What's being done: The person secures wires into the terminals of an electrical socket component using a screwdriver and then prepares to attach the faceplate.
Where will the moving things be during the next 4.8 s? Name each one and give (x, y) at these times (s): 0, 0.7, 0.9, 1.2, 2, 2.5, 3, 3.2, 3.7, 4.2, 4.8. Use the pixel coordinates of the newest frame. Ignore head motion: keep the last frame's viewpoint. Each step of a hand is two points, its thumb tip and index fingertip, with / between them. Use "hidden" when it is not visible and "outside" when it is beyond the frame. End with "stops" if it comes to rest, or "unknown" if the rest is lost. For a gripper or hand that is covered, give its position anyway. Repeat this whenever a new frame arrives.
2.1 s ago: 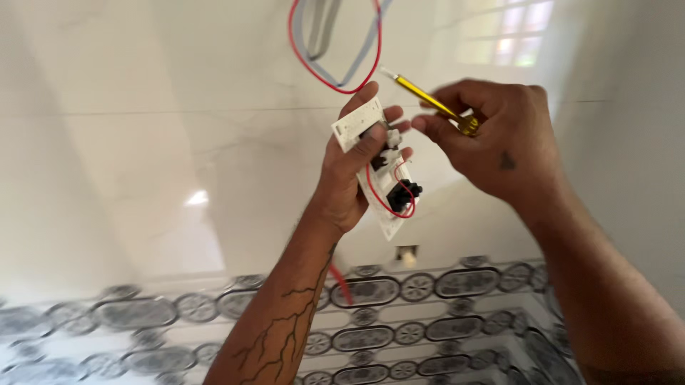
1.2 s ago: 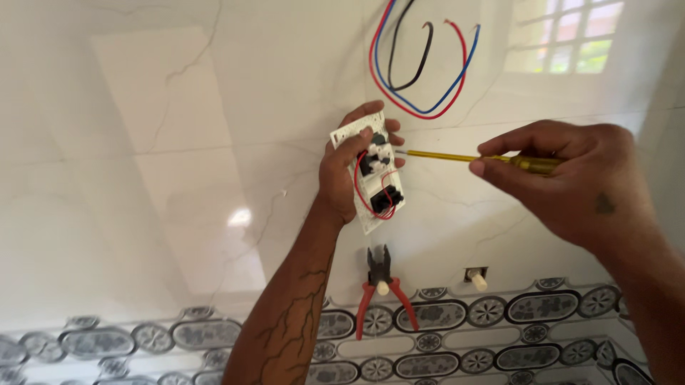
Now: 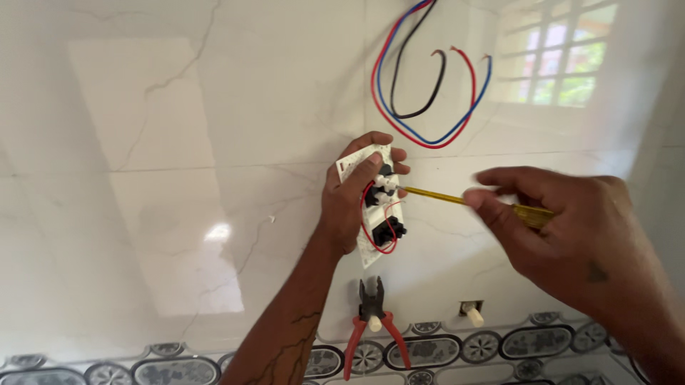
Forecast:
white socket and switch plate: (376, 204) (382, 213) (387, 212) (389, 210) (421, 257) (406, 278) (407, 284) (410, 284) (406, 288) (407, 291) (402, 282)
yellow screwdriver: (478, 204) (490, 210) (495, 216) (577, 176) (513, 120) (459, 212) (436, 229) (475, 207) (429, 266) (466, 256) (479, 225)
blue wire: (415, 137) (415, 137) (415, 137) (415, 137) (413, 128) (375, 138) (369, 142) (374, 139) (375, 143) (377, 136) (372, 136)
left hand: (378, 155)/(391, 140) (387, 164)/(401, 147) (392, 166)/(407, 150) (394, 160)/(404, 148) (439, 182)/(451, 188) (414, 200)/(423, 209) (422, 211)/(421, 216) (421, 215)/(428, 216) (419, 217)/(425, 221) (421, 224)/(426, 223) (409, 216)/(413, 219)
right hand: (477, 194)/(493, 179) (468, 218)/(487, 201) (477, 220)/(495, 209) (527, 188)/(549, 172) (507, 112)/(505, 93) (445, 224)/(453, 219) (438, 228)/(437, 216) (446, 229)/(445, 243) (442, 239)/(440, 228) (457, 244)/(457, 222) (455, 228)/(455, 228)

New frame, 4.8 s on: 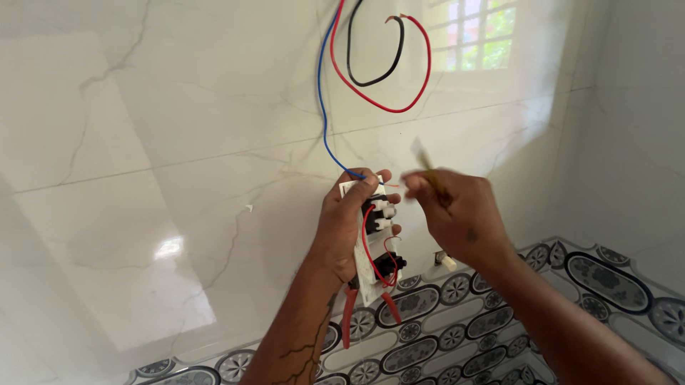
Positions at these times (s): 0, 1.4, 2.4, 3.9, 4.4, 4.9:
white socket and switch plate: (375, 241) (374, 247) (383, 257) (346, 204) stops
yellow screwdriver: (432, 176) (426, 183) (417, 175) (429, 217) (425, 219) (423, 218)
blue wire: (323, 107) (320, 118) (328, 121) (280, 109) stops
left hand: (372, 179)/(374, 182) (364, 189)/(367, 188) (371, 190)/(384, 193) (340, 164)/(347, 165) stops
right hand: (413, 183)/(412, 184) (389, 196)/(381, 194) (391, 193)/(390, 190) (425, 232)/(438, 218) (424, 232)/(429, 216) (421, 229)/(425, 218)

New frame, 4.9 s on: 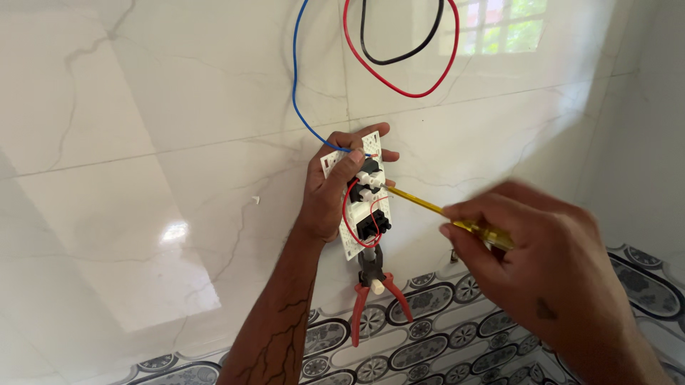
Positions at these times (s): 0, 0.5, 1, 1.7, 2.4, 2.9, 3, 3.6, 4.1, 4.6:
yellow screwdriver: (447, 214) (410, 129) (318, 140) (367, 121) (405, 104) (397, 118) (386, 127) (396, 121) (449, 139) (468, 167)
blue wire: (294, 83) (297, 85) (302, 83) (340, 81) (373, 86) (362, 89) (348, 87) (355, 84) (326, 83) (316, 87)
left hand: (359, 152)/(366, 153) (358, 156)/(366, 155) (358, 166)/(366, 157) (359, 155)/(371, 146) (340, 148)/(366, 141) (343, 147)/(365, 141) (346, 149)/(366, 141) (353, 148)/(369, 131) (359, 145)/(375, 141) (355, 137)/(364, 139)
right hand: (445, 227)/(449, 213) (401, 173)/(410, 162) (357, 162)/(352, 149) (388, 154)/(391, 147) (368, 141)/(365, 137) (369, 149)/(368, 145) (366, 153)/(364, 149) (367, 148)/(366, 148) (421, 180)/(414, 147) (457, 180)/(456, 173)

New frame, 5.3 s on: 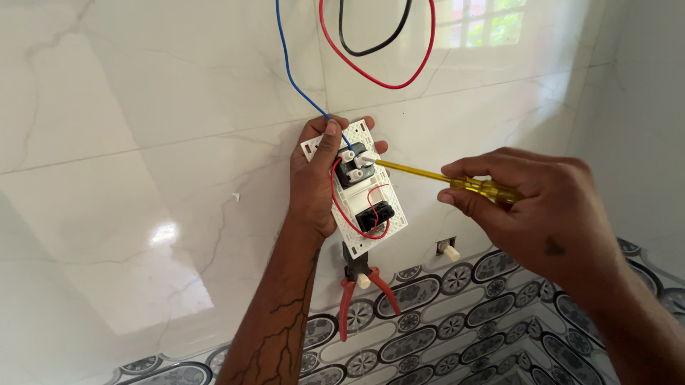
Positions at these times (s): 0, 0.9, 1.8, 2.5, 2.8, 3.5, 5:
white socket and switch plate: (359, 188) (361, 184) (354, 170) stops
yellow screwdriver: (447, 179) (451, 173) (432, 151) (421, 148) (426, 147) (425, 149) (412, 146)
blue wire: (289, 75) (301, 82) (292, 66) (287, 59) (287, 59) (290, 63) (288, 74)
left hand: (333, 123)/(344, 126) (340, 124)/(352, 122) (336, 113)/(348, 108) (335, 113)/(349, 110) (334, 113)/(347, 110) (336, 114)/(349, 115) (331, 115)/(342, 116)
right hand: (444, 195)/(450, 179) (447, 190)/(452, 166) (426, 167)/(450, 129) (429, 161)/(458, 155) (440, 161)/(464, 154) (440, 160)/(465, 156) (424, 160)/(437, 130)

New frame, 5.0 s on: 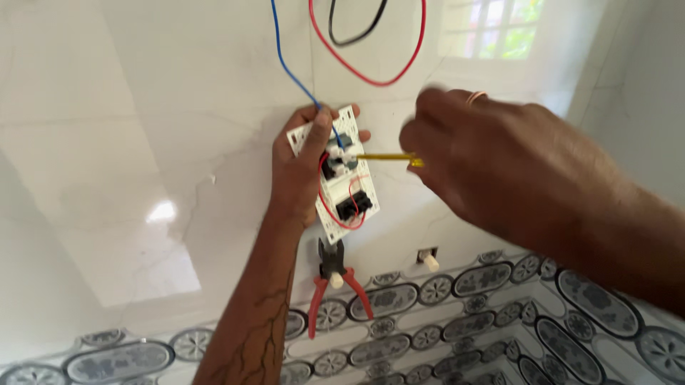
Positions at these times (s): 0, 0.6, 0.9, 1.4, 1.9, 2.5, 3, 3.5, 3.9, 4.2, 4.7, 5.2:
yellow screwdriver: (396, 157) (415, 169) (411, 169) (417, 175) (392, 171) (395, 175) (424, 182) (424, 189) (399, 189) (389, 185) (399, 190) (415, 186)
blue wire: (284, 66) (293, 54) (296, 58) (291, 62) (292, 70) (293, 68) (286, 65) (280, 69) (283, 75) (283, 76) (286, 82) (284, 69)
left hand: (323, 114)/(336, 116) (334, 120)/(349, 123) (338, 122)/(353, 124) (334, 124)/(349, 130) (334, 125)/(348, 128) (336, 129)/(349, 133) (333, 135)/(343, 141) (327, 136)/(340, 141) (329, 136)/(343, 142) stops
right hand: (406, 173)/(424, 144) (433, 188)/(460, 186) (424, 186)/(457, 187) (415, 187)/(427, 171) (421, 186)/(430, 161) (426, 198)/(419, 169) (420, 197)/(423, 183) (432, 213)/(429, 201) (426, 216)/(440, 205) (431, 225)/(429, 199) (455, 214)/(432, 185) (423, 201)/(444, 214)

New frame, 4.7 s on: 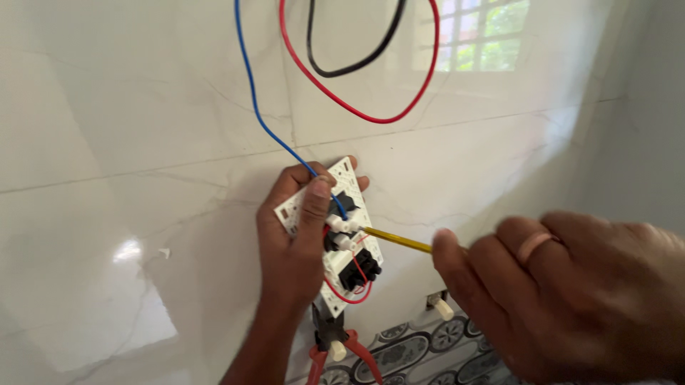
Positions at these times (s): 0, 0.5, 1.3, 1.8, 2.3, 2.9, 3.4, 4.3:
white socket and switch plate: (337, 235) (341, 233) (349, 253) (344, 266) (344, 268) (364, 268) (362, 267) (373, 239)
yellow screwdriver: (407, 242) (425, 234) (368, 91) (370, 180) (354, 180) (346, 193) (403, 247) (362, 213)
blue wire: (259, 118) (256, 102) (293, 57) (294, 71) (292, 64) (284, 62) (286, 79) (265, 64)
black wire: (321, 74) (321, 74) outside (348, 0) (346, 16) (318, 27) (312, 62) (287, 52)
left hand: (321, 180)/(335, 182) (319, 177)/(335, 180) (339, 199)/(339, 191) (330, 203)/(319, 201) (321, 209)/(307, 210) (342, 210)/(344, 193) (342, 222)/(362, 196) (350, 184)/(350, 176)
right hand: (479, 268)/(448, 235) (438, 254)/(463, 266) (398, 59)/(388, 42) (391, 189)/(371, 157) (379, 189)/(388, 183) (359, 202)/(364, 195) (386, 254)/(391, 239) (397, 217)/(393, 212)

